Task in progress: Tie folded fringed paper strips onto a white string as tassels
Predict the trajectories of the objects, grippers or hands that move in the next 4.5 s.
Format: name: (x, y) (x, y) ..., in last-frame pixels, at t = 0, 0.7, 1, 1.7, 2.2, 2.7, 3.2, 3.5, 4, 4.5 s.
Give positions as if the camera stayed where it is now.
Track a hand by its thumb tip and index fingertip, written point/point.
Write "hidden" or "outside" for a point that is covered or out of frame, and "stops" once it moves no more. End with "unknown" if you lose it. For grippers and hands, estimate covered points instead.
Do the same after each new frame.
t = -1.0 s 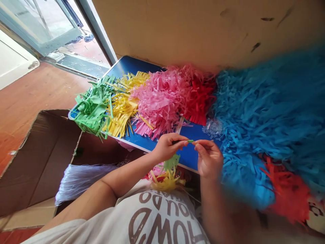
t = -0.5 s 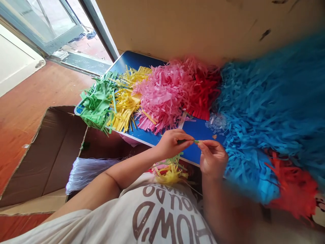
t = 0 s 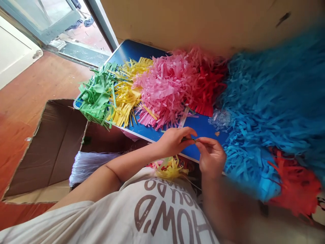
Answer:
multicolored paper tassel garland on white string: (170, 167) (173, 168) (174, 173) (179, 169) (182, 170) (171, 184) (167, 203) (163, 205) (161, 201) (159, 197)
left hand: (195, 143)/(197, 138) (196, 148)/(195, 148) (201, 153)/(201, 152) (195, 155)/(192, 154) (219, 205)/(208, 200) (195, 185)/(189, 182) (200, 215)/(198, 202) (182, 215)/(179, 196) (180, 214)/(179, 197) (181, 218)/(183, 195)
right hand: (198, 143)/(201, 141) (203, 149)/(205, 148) (205, 154)/(210, 154) (206, 184)/(206, 181) (243, 218)/(238, 216) outside outside/(218, 226) (191, 217)/(185, 205) (189, 211)/(184, 205) (186, 210)/(182, 202)

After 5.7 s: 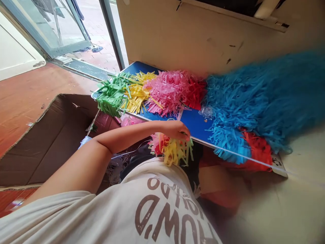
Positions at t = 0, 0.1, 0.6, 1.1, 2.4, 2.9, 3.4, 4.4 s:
multicolored paper tassel garland on white string: (172, 148) (169, 147) (171, 157) (166, 154) (182, 152) (201, 144) (192, 150) (189, 138)
left hand: (188, 143)/(188, 145) (185, 143)/(186, 144) (191, 156)/(192, 154) (175, 140)/(177, 140) (148, 139)/(151, 136) (147, 129)/(148, 130) (139, 106)/(138, 109) unknown

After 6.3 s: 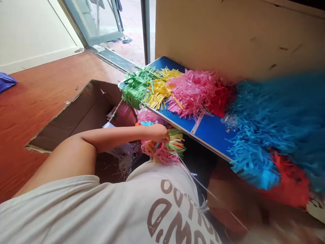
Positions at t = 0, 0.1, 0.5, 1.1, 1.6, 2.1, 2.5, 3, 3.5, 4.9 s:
multicolored paper tassel garland on white string: (164, 144) (162, 144) (161, 145) (183, 124) (211, 129) (210, 130) (204, 167) (204, 156) (206, 155) hidden
left hand: (166, 141)/(165, 143) (168, 142)/(167, 143) (155, 137)/(161, 129) (120, 109)/(120, 113) outside (245, 171)/(244, 164) (237, 165)/(262, 134) (219, 150)/(228, 137) (212, 129)/(209, 117) unknown

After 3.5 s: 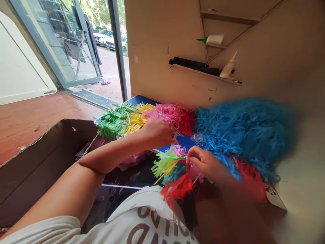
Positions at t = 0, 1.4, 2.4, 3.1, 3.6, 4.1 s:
multicolored paper tassel garland on white string: (177, 173) hidden (170, 179) (166, 185) (174, 172) (169, 172)
right hand: (191, 159)/(188, 160) (189, 188)/(190, 167) (185, 159)/(185, 161) (192, 157)/(190, 154) (177, 162)/(177, 154) (178, 163)/(176, 157)

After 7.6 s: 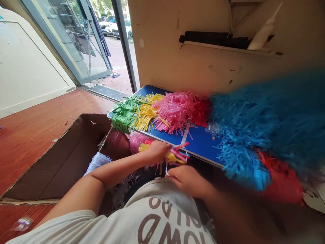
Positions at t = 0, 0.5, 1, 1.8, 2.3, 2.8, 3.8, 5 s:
multicolored paper tassel garland on white string: (168, 153) (167, 155) (174, 160) (174, 154) (179, 167) (173, 168) (199, 146) (197, 145)
left hand: (167, 156)/(169, 153) (170, 148)/(168, 143) (179, 159)/(180, 150) (172, 153)/(174, 149) (169, 163)/(174, 158) (165, 160)/(174, 158) (201, 146)/(200, 145) unknown
right hand: (171, 174)/(171, 179) (171, 160)/(168, 154) (180, 155)/(176, 153) unknown

